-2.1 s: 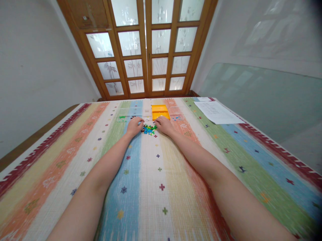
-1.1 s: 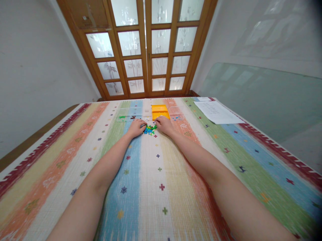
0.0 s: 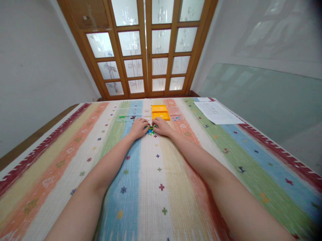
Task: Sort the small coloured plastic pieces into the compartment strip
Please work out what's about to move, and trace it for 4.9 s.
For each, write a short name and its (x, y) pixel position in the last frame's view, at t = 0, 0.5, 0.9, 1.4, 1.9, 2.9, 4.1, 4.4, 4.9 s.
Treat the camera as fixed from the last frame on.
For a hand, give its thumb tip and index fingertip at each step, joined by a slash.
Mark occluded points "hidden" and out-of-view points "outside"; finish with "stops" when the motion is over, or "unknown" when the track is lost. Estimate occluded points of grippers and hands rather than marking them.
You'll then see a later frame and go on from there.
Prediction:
small green plastic piece: hidden hidden hidden (153, 128) (119, 117) hidden hidden hidden hidden
small dark brown plastic piece: hidden hidden hidden hidden (141, 129) (140, 128) (134, 118) hidden hidden
left hand: (149, 127)/(151, 127) (155, 130)/(154, 130) (154, 130)/(155, 130) (154, 127)/(154, 128) (118, 116)/(119, 115) (141, 132)/(143, 131) (135, 119)/(134, 119) (141, 129)/(144, 128) (141, 128)/(140, 127)
right hand: (154, 127)/(153, 126) (158, 121)/(157, 122) (158, 120)/(157, 121) (158, 120)/(157, 120) (158, 120)/(156, 121) (157, 121)/(155, 121) (156, 122)/(155, 122) (150, 127)/(151, 128) (151, 127)/(152, 128)

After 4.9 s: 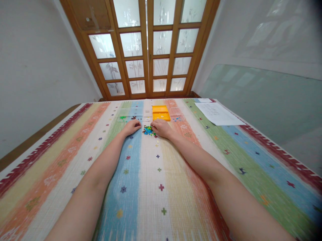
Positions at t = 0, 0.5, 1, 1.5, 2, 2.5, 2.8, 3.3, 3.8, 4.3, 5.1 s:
small dark brown plastic piece: (140, 127) (136, 118) hidden hidden hidden hidden hidden hidden hidden hidden hidden
small dark brown plastic piece: hidden hidden hidden (145, 126) (144, 126) (144, 126) (139, 119) (134, 117) hidden hidden hidden
left hand: (141, 129)/(141, 128) (138, 120)/(138, 118) (135, 118)/(134, 114) (143, 126)/(144, 124) (143, 127)/(146, 126) (143, 127)/(144, 127) (139, 121)/(139, 120) (134, 118)/(133, 113) (143, 125)/(146, 123) (143, 126)/(146, 125) (141, 124)/(141, 125)

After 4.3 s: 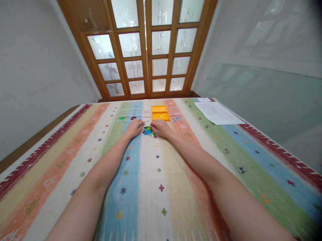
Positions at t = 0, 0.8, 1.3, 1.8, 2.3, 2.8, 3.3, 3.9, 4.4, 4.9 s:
left hand: (143, 127)/(146, 125) (140, 125)/(141, 126) (140, 126)/(140, 126) (139, 127)/(139, 125) (136, 126)/(135, 126) (133, 126)/(134, 126) (128, 120)/(128, 119) (122, 117)/(123, 115) (121, 117)/(121, 114) (124, 118)/(125, 115)

